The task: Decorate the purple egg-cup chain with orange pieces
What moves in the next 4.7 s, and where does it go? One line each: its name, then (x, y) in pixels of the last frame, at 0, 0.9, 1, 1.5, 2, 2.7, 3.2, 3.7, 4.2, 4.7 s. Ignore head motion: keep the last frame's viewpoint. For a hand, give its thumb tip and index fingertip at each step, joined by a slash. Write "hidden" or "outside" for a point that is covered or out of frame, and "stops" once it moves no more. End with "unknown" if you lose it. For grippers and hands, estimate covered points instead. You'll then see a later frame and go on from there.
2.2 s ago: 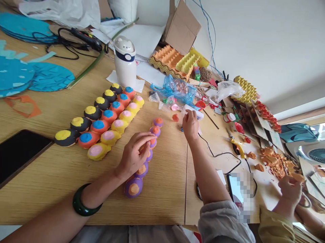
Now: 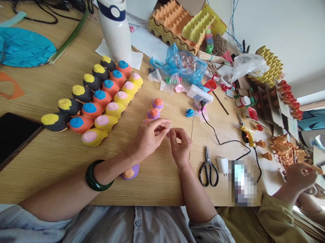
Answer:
left hand: (169, 129)/(172, 124) (167, 129)/(170, 124) (167, 129)/(168, 122) (165, 131)/(164, 136) (167, 129)/(165, 137) (166, 131)/(165, 136) (169, 130)/(166, 137) (169, 136)/(167, 142) (168, 135)/(166, 141) (170, 121)/(170, 121)
right hand: (172, 130)/(169, 134) (171, 130)/(169, 134) (170, 130)/(168, 134) (169, 132)/(167, 136) (168, 132)/(166, 134) (170, 131)/(169, 137) (171, 131)/(170, 133) (175, 130)/(175, 135) (174, 129)/(172, 130) (177, 128)/(172, 130)

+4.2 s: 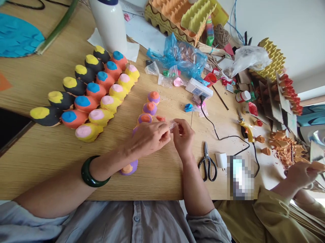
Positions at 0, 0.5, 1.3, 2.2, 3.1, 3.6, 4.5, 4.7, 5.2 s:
left hand: (166, 130)/(163, 136) (167, 115)/(168, 116) (166, 115)/(165, 118) (172, 123)/(171, 123) (165, 124)/(162, 130) (163, 118)/(163, 124) (171, 118)/(168, 118) (170, 118)/(166, 118) (167, 118)/(165, 118)
right hand: (172, 124)/(170, 125) (175, 122)/(170, 125) (172, 126)/(170, 117) (168, 126)/(169, 124) (167, 129)/(167, 132) (183, 122)/(179, 126) (173, 123)/(171, 127) (166, 129)/(169, 127) (171, 126)/(172, 123)

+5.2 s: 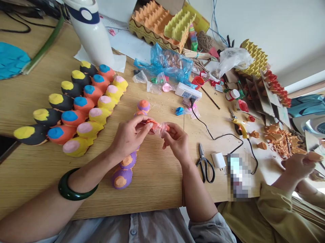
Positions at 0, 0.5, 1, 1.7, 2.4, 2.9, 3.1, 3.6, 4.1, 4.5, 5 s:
small clear bag of orange clay: (156, 128) (155, 129) (154, 129) (154, 124) (153, 128) (152, 131) (155, 133) (152, 149) (144, 149) (144, 142) (147, 141)
left hand: (155, 123)/(154, 123) (156, 125)/(153, 123) (159, 130)/(156, 126) (160, 126)/(155, 124) (162, 130)/(156, 129) unknown
right hand: (161, 131)/(162, 128) (156, 133)/(158, 134) (161, 130)/(162, 133) (172, 126)/(169, 127) (165, 129)/(165, 129) (161, 130)/(160, 135) (160, 131)/(159, 135) (158, 143)/(158, 140) (154, 144)/(150, 143) (153, 142)/(148, 141) (154, 139)/(151, 141)

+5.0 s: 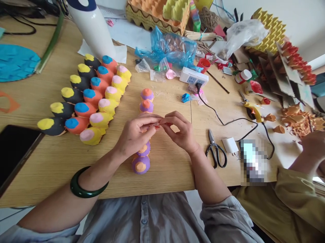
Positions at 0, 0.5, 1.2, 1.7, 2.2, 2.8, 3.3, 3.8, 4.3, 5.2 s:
left hand: (157, 125)/(166, 124) (158, 121)/(158, 123) (161, 120)/(158, 123) (162, 121)/(160, 123) (162, 121)/(161, 125) (162, 122)/(163, 126) (162, 121)/(162, 126) (162, 121)/(162, 126) (162, 120)/(161, 125) (159, 119)/(161, 120)

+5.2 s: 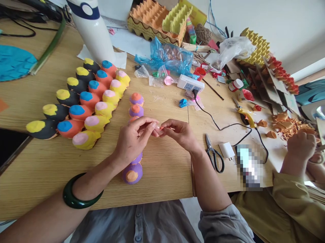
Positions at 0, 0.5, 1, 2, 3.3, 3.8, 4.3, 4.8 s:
small clear bag of orange clay: (158, 131) (158, 128) (157, 124) (156, 123) (156, 123) (153, 126) (153, 140) (155, 143)
small pinch of orange clay: hidden hidden hidden hidden hidden hidden (176, 115) (167, 120)
right hand: (161, 129)/(161, 129) (162, 127)/(162, 128) (162, 123)/(163, 128) (162, 124)/(159, 127) (165, 118)/(164, 124) (158, 127)/(161, 129) (176, 115)/(175, 108) (171, 121)/(165, 114)

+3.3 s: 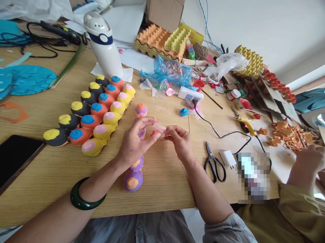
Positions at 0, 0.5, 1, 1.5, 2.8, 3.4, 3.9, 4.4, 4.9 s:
small clear bag of orange clay: (158, 131) (155, 134) (155, 147) (157, 150) (158, 142) (158, 141) (155, 145) (154, 127) (162, 91)
small pinch of orange clay: hidden hidden (176, 124) (168, 128) hidden hidden hidden (169, 129) (172, 126)
right hand: (166, 127)/(165, 132) (159, 135)/(162, 137) (176, 124)/(175, 118) (171, 129)/(167, 123) (173, 129)/(170, 126) (164, 131)/(166, 139) (162, 137)/(162, 140) (167, 130)/(165, 128) (170, 124)/(167, 129)

